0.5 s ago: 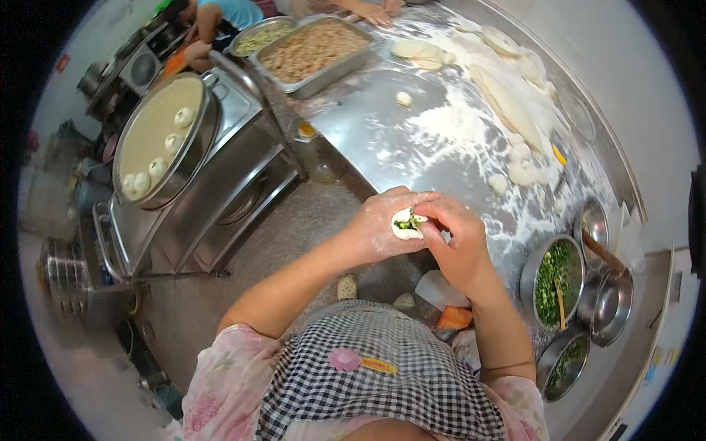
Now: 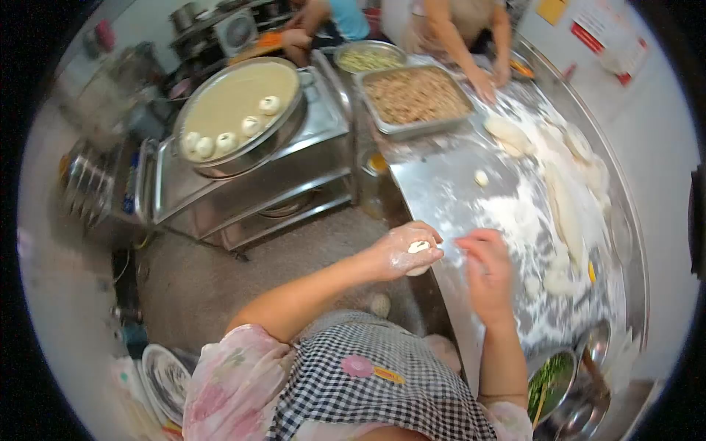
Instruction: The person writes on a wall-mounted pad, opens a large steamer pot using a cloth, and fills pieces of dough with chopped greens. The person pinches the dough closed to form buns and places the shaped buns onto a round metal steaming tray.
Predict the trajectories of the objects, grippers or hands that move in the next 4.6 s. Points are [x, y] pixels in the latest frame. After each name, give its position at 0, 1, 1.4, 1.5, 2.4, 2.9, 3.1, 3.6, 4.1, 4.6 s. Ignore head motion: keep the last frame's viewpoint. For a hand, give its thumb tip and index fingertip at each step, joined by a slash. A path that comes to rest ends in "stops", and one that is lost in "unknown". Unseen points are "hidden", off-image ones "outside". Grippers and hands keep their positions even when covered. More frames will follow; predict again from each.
white bun filled with greens: [418, 256] [233, 116] [225, 113] [215, 110] [282, 104] stops
left hand: [435, 255]/[435, 253] [232, 110]/[230, 107] [220, 108]/[219, 110] [212, 106]/[212, 108] [207, 131]/[204, 115] [196, 109]/[190, 102] [198, 87]/[194, 88] [206, 114]/[203, 117] [191, 105]/[186, 101] [208, 119]/[207, 118]
right hand: [471, 255]/[462, 243] [358, 218]/[355, 219] [339, 195]/[335, 197] [337, 192]/[333, 194] [345, 208]/[344, 209] [379, 220]/[378, 221] [416, 256]/[414, 262] [389, 245]/[389, 248] [377, 241]/[375, 244] [369, 248]/[372, 247]

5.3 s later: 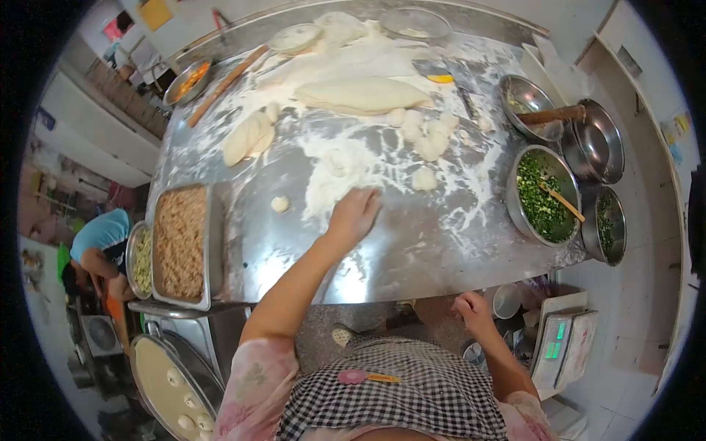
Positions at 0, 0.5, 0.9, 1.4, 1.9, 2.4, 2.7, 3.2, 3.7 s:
small flattened dough piece: hidden [411, 167] [403, 188] [392, 214] [381, 241] [381, 241] [381, 241] [383, 223] [390, 157]
flour-coated dough piece: hidden hidden hidden hidden hidden [353, 166] [354, 167] [348, 231] [382, 212]
left hand: [380, 205]/[375, 194] [407, 177]/[413, 159] [412, 226]/[396, 196] [402, 234]/[410, 222] [333, 168]/[326, 164] [338, 161]/[332, 156] [353, 172]/[345, 165] [329, 260]/[327, 252] [374, 212]/[371, 204]
right hand: [458, 298]/[457, 307] [490, 278]/[488, 283] [475, 261]/[475, 265] [480, 276]/[478, 276] [506, 250]/[503, 250] [479, 261]/[477, 261] [471, 269]/[468, 268] [401, 246]/[394, 229] [388, 208]/[390, 157]

